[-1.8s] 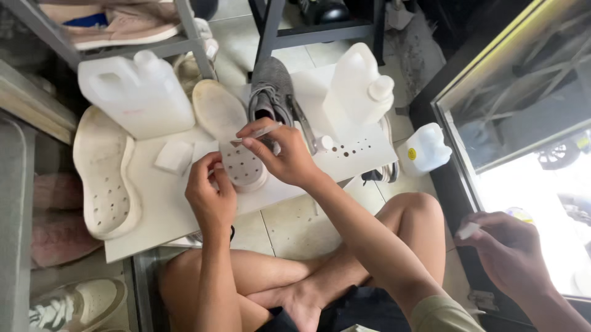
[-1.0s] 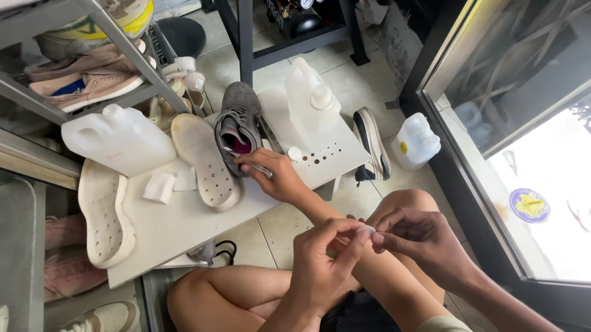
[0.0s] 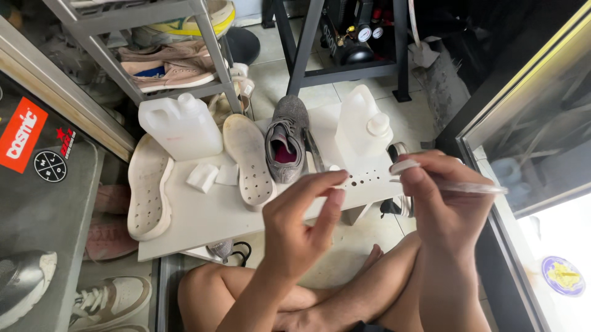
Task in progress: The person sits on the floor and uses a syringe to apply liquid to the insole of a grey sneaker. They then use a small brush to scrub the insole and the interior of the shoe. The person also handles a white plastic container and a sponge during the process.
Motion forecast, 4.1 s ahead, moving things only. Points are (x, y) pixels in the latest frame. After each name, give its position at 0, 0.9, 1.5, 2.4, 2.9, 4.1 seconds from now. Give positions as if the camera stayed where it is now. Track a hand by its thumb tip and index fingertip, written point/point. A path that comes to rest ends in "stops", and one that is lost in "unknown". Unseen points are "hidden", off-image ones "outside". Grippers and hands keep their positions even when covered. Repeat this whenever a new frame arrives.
thin clear plastic brush: (457, 186) outside outside outside outside (517, 85)
small round white plastic cap: (404, 167) (527, 94) (505, 46) outside outside (469, 30)
left hand: (340, 197)/(346, 184) (249, 185)/(247, 173) (248, 187)/(248, 177) stops
right hand: (410, 174)/(407, 167) (530, 107)/(536, 135) (512, 69)/(499, 97) (588, 130)/(577, 126) outside (474, 48)/(473, 73)

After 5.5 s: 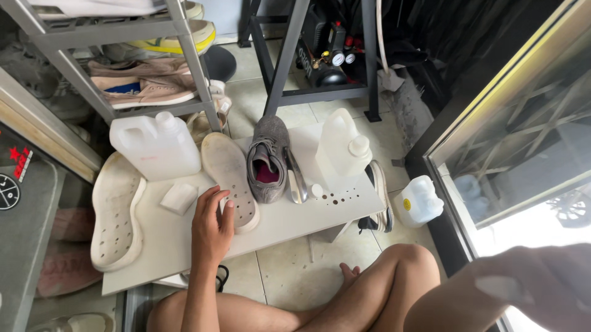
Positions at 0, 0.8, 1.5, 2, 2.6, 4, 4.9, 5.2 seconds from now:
thin clear plastic brush: hidden (488, 223) (373, 179) (388, 178) hidden (382, 160) (359, 154) (357, 159)
small round white plastic cap: (499, 288) (450, 226) hidden hidden hidden hidden hidden hidden
left hand: (230, 209)/(230, 200) (228, 211)/(227, 202) (230, 210)/(227, 202) (231, 212)/(228, 203) (231, 211)/(230, 201) (339, 283)/(344, 279) (366, 266)/(401, 275) (236, 225)/(231, 214)
right hand: (334, 295)/(347, 274) (457, 228)/(461, 232) (368, 198)/(368, 204) (376, 185)/(375, 196) (377, 192)/(377, 188) (367, 161)/(367, 152) (348, 156)/(346, 146) (346, 154)/(347, 144)

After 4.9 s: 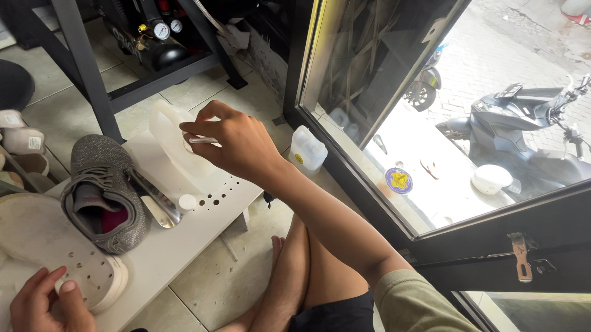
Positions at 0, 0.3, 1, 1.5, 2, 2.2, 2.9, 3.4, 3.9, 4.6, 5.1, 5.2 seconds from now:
thin clear plastic brush: (203, 140) (199, 149) (119, 243) hidden hidden hidden hidden hidden hidden (238, 179) (271, 142) (273, 134)
small round white plastic cap: hidden hidden hidden hidden hidden hidden hidden hidden hidden (220, 183) (244, 138) (244, 129)
left hand: (276, 239)/(311, 227) (114, 280)/(100, 271) (77, 276)/(71, 268) (76, 284)/(65, 275) (76, 282)/(66, 272) (79, 282)/(70, 271) (77, 279)/(71, 269) (75, 281)/(69, 271) (76, 285)/(73, 271) stops
right hand: (191, 148)/(184, 137) (182, 150)/(179, 137) (115, 230)/(104, 226) (187, 213)/(172, 205) (196, 203)/(185, 199) (192, 203)/(183, 203) (204, 217)/(200, 209) (209, 216)/(199, 214) (206, 222)/(199, 215) (228, 188)/(230, 189) (250, 144)/(248, 143) (252, 137)/(244, 126)

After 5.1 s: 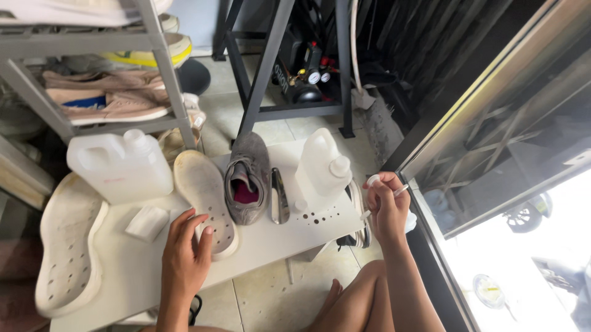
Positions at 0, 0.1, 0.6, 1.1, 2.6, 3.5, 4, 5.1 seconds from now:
thin clear plastic brush: (395, 194) (399, 188) (396, 145) (283, 125) (247, 165) (247, 167) (247, 166) (238, 126)
small round white plastic cap: (373, 181) (376, 174) (370, 128) (260, 110) (219, 146) (220, 151) (220, 150) (225, 145)
left hand: (209, 234)/(208, 223) (209, 234)/(207, 222) (207, 232)/(205, 221) (208, 226)/(207, 215) (223, 153)/(223, 144) stops
right hand: (376, 187)/(375, 186) (379, 183)/(378, 171) (373, 133)/(372, 132) (268, 120)/(264, 116) (228, 151)/(223, 147) (230, 159)/(226, 149) (234, 157)/(227, 149) (237, 152)/(232, 144)

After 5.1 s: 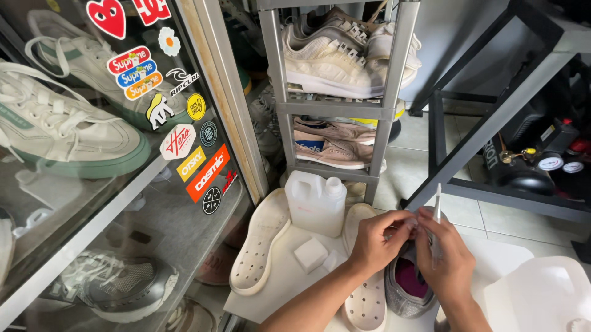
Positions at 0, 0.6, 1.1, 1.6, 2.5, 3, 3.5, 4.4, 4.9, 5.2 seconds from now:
thin clear plastic brush: (437, 207) (428, 224) (435, 230) (434, 231) (432, 232) (432, 230) (430, 228) (443, 231) (449, 233) (444, 228)
small round white plastic cap: (414, 221) (406, 218) (411, 215) (410, 222) (413, 226) (413, 226) (413, 221) (401, 208) stops
left hand: (409, 229)/(415, 221) (409, 228)/(411, 220) (409, 224)/(410, 219) (412, 229)/(412, 225) (410, 230)/(412, 227) (411, 229)/(413, 227) (409, 225)/(410, 223) (396, 214)/(396, 212) stops
right hand: (424, 233)/(423, 224) (414, 235)/(413, 226) (419, 229)/(418, 223) (417, 233)/(418, 225) (420, 235)/(415, 230) (419, 232)/(414, 229) (416, 230)/(413, 223) (436, 227)/(433, 217) (441, 236)/(438, 228) (440, 233)/(440, 229)

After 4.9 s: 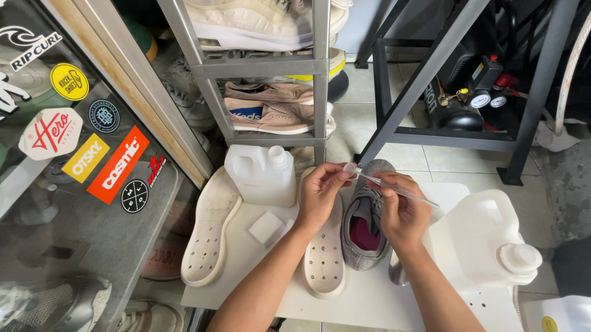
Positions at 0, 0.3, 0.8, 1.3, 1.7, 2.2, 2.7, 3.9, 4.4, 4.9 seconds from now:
thin clear plastic brush: (395, 188) (390, 184) (390, 184) (400, 177) (395, 179) (386, 187) (385, 186) (376, 204) stops
small round white plastic cap: (351, 168) (350, 169) (353, 172) (358, 173) (356, 171) (354, 178) (351, 187) (366, 178) stops
left hand: (349, 177)/(348, 176) (348, 178)/(346, 174) (349, 181)/(351, 168) (350, 180)/(353, 175) (353, 181)/(355, 177) (350, 184)/(354, 182) (346, 180)/(353, 187) (362, 186)/(369, 175) (363, 189)/(367, 183) (360, 187)/(364, 182)
right hand: (388, 193)/(385, 185) (388, 189)/(387, 185) (390, 192)/(391, 186) (398, 186)/(406, 181) (391, 185)/(399, 181) (378, 192)/(385, 189) (377, 191)/(381, 187) (366, 186)/(368, 181) stops

